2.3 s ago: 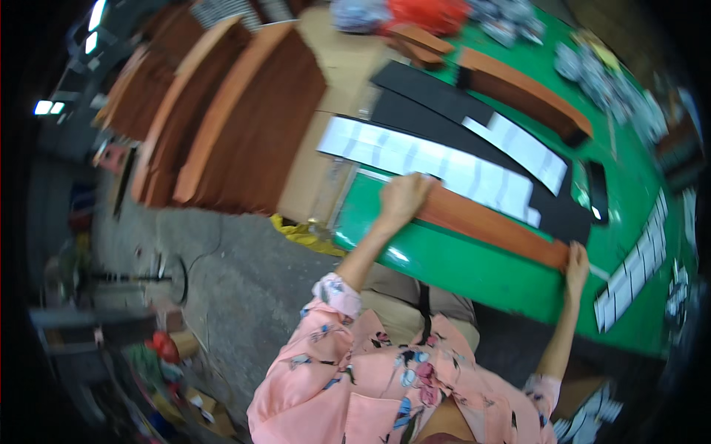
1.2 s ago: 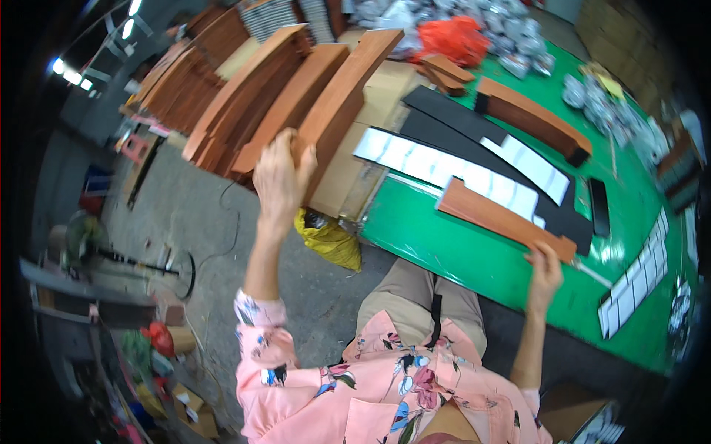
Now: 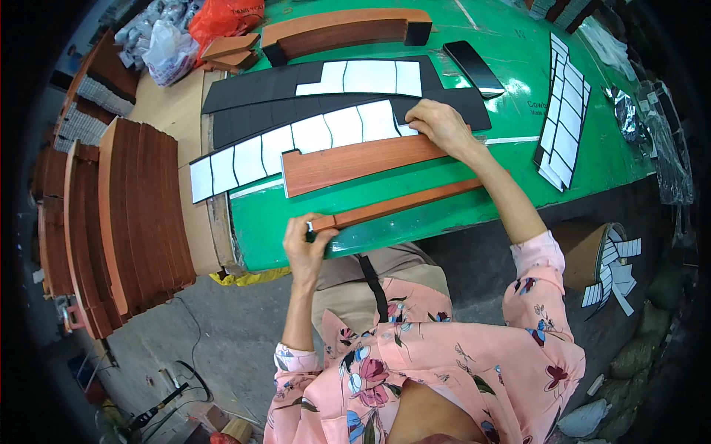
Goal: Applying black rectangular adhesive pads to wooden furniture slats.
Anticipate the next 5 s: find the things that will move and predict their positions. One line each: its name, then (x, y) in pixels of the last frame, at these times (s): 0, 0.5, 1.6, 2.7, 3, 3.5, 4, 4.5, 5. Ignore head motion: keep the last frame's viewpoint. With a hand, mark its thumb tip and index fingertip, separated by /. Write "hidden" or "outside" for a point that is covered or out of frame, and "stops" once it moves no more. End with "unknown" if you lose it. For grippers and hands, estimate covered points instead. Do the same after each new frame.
curved wooden slat: (402, 203) (408, 212) (416, 202) (416, 201) (421, 201) (416, 204) (415, 210) (408, 211) (376, 207)
black adhesive pad: hidden (404, 118) (332, 226) (327, 225) (337, 222) (336, 226) (337, 228) (342, 229) (286, 220)
left hand: (331, 232)/(319, 220) (346, 236)/(331, 224) (342, 230)/(332, 216) (342, 229)/(333, 215) (339, 231)/(334, 221) (330, 231)/(325, 220) (335, 235)/(318, 218) (339, 236)/(328, 219) (280, 226)/(278, 214)
right hand: (412, 132)/(413, 126) (414, 124)/(414, 124) (346, 230)/(341, 214) (344, 228)/(337, 215) (358, 232)/(346, 220) (381, 159)/(374, 140) (329, 85)/(326, 83) (324, 77)/(323, 77) (396, 116)/(388, 123)

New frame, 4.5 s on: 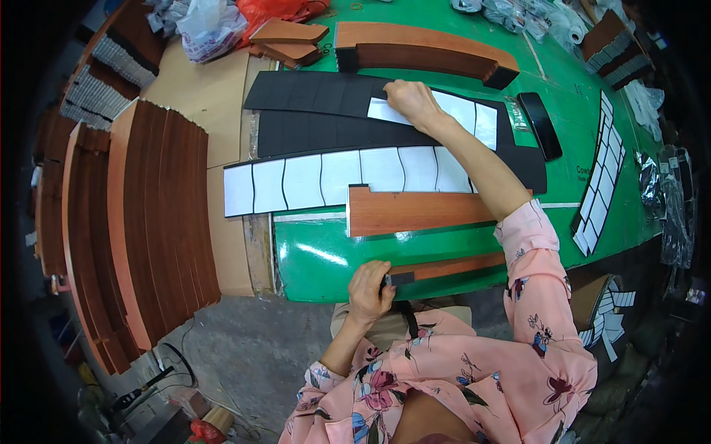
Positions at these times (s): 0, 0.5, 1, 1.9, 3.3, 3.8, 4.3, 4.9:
curved wooden slat: (464, 265) (431, 253) (424, 266) (422, 260) (418, 258) (418, 255) stops
black adhesive pad: (402, 277) (340, 257) (328, 273) (337, 273) stops
black adhesive pad: hidden (473, 173) (518, 248) hidden (499, 259) stops
left hand: (394, 280)/(386, 263) (330, 260)/(330, 248) (463, 277)/(468, 261) (490, 264)/(490, 255) stops
right hand: (393, 96)/(391, 96) (478, 173)/(464, 175) (520, 255)/(518, 243) unknown

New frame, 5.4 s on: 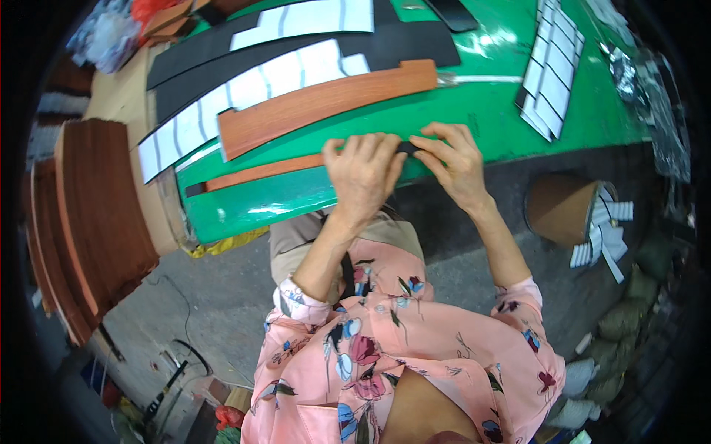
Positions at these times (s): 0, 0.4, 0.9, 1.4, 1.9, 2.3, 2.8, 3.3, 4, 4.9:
curved wooden slat: (300, 163) (299, 165) (296, 164) (311, 164) (316, 163) (321, 146) (329, 91) (321, 95) stops
curved wooden slat: (62, 211) (62, 211) (62, 211) (62, 211) (62, 211) (62, 211) (62, 211) (71, 213) (252, 120) (357, 211)
black adhesive pad: (196, 190) (205, 188) (215, 180) (217, 181) (218, 182) (222, 169) hidden hidden hidden hidden
black adhesive pad: (407, 148) (414, 146) (423, 144) (411, 148) (413, 145) (434, 124) hidden hidden hidden hidden
left hand: (399, 155)/(396, 139) (406, 161)/(413, 144) (374, 170)/(381, 147) (204, 178)/(207, 171) (207, 176)/(212, 171) (222, 175)/(208, 161) (185, 161)/(167, 150) (96, 243)/(74, 241) (317, 234)/(272, 210) (346, 245)/(344, 225)
right hand: (418, 155)/(418, 139) (424, 156)/(422, 142) (433, 153)/(431, 134) (424, 139)/(424, 131) (429, 140)/(432, 127) (436, 122)/(447, 105) (443, 63)/(451, 49) (453, 72)/(452, 57) (262, 178)/(280, 106) (356, 133)/(349, 127)

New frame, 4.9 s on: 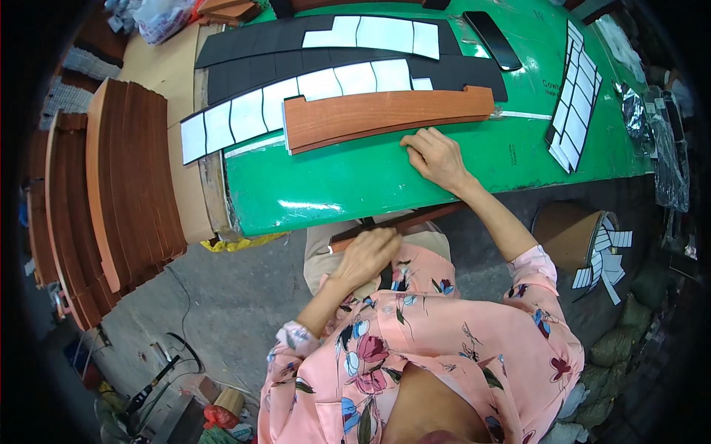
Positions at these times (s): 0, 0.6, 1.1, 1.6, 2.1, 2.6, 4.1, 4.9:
curved wooden slat: (402, 222) (415, 239) (407, 161) (390, 174) (382, 162) (407, 154) (399, 156) (405, 162)
black adhesive pad: hidden hidden hidden (413, 73) (422, 91) (331, 183) (318, 182) hidden
left hand: (384, 254)/(387, 235) (375, 261)/(382, 235) (351, 196)/(355, 175) (323, 238)/(302, 202) (317, 190)/(304, 178) (327, 188)/(314, 172) (330, 188)/(317, 175) (330, 186)/(323, 181)
right hand: (410, 151)/(406, 145) (424, 142)/(420, 135) (418, 81)/(416, 75) (425, 79)/(424, 78) (424, 82)/(413, 85) (337, 186)/(327, 173) (330, 186)/(325, 172) (355, 173)/(341, 164)

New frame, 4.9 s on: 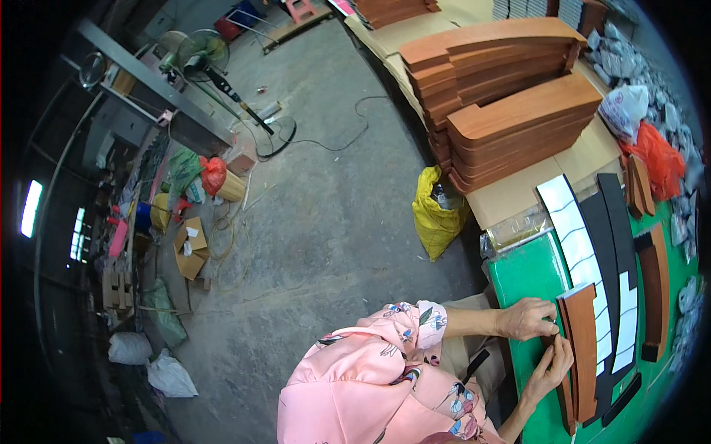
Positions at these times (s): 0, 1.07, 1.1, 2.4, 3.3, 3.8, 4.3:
curved wooden slat: (563, 383) (534, 365) (532, 364) (536, 368) (530, 320) stops
black adhesive pad: hidden (541, 306) (538, 306) (536, 307) (554, 274) stops
black adhesive pad: hidden hidden hidden (621, 330) (556, 408) (555, 403) (554, 401)
left hand: (547, 336)/(552, 331) (542, 373)/(555, 375) (542, 373)/(555, 375) (545, 371)/(555, 373) (549, 395)/(559, 392) stops
right hand: (553, 350)/(560, 338) (587, 376)/(594, 369) (596, 371)/(603, 363) (623, 338)/(616, 332) (552, 415)/(561, 411) stops

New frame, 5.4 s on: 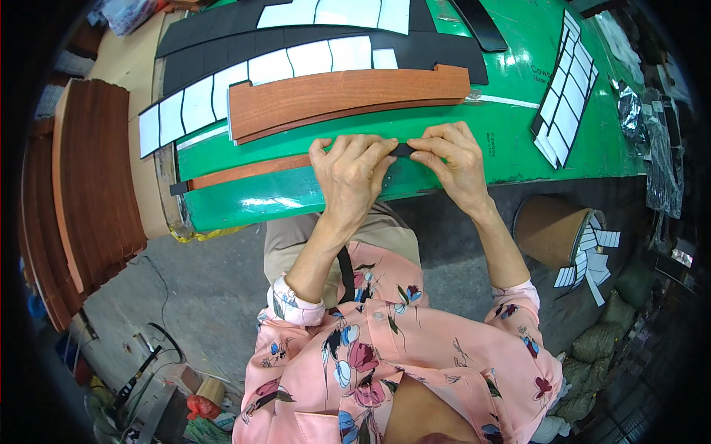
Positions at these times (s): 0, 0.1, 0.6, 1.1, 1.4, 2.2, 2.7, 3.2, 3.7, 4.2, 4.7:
curved wooden slat: (292, 162) (293, 162) (293, 162) (291, 161) (297, 154) (346, 86) (341, 85) stops
curved wooden slat: (60, 181) (60, 181) (60, 181) (60, 181) (60, 181) (60, 181) (62, 176) (134, 118) (311, 145) (358, 170) (373, 163)
black adhesive pad: (179, 189) (179, 188) (177, 187) (186, 181) (194, 168) hidden hidden hidden hidden hidden hidden
left hand: (390, 158)/(392, 144) (391, 158)/(393, 144) (395, 149)/(389, 147) (399, 151)/(393, 150) (263, 198)/(254, 187) (231, 102)/(225, 92) (79, 201)/(61, 198) (166, 202)/(121, 195) (220, 209)/(177, 198) (276, 194)/(264, 181) (301, 188)/(283, 174)
right hand: (414, 157)/(414, 142) (414, 158)/(414, 143) (416, 146)/(413, 136) (414, 144)/(408, 140) (431, 137)/(414, 135) (486, 71)/(487, 64) (491, 78)/(491, 68) (315, 141)/(308, 109) (344, 141)/(327, 125) (375, 105)/(371, 99) (389, 53)/(388, 43)

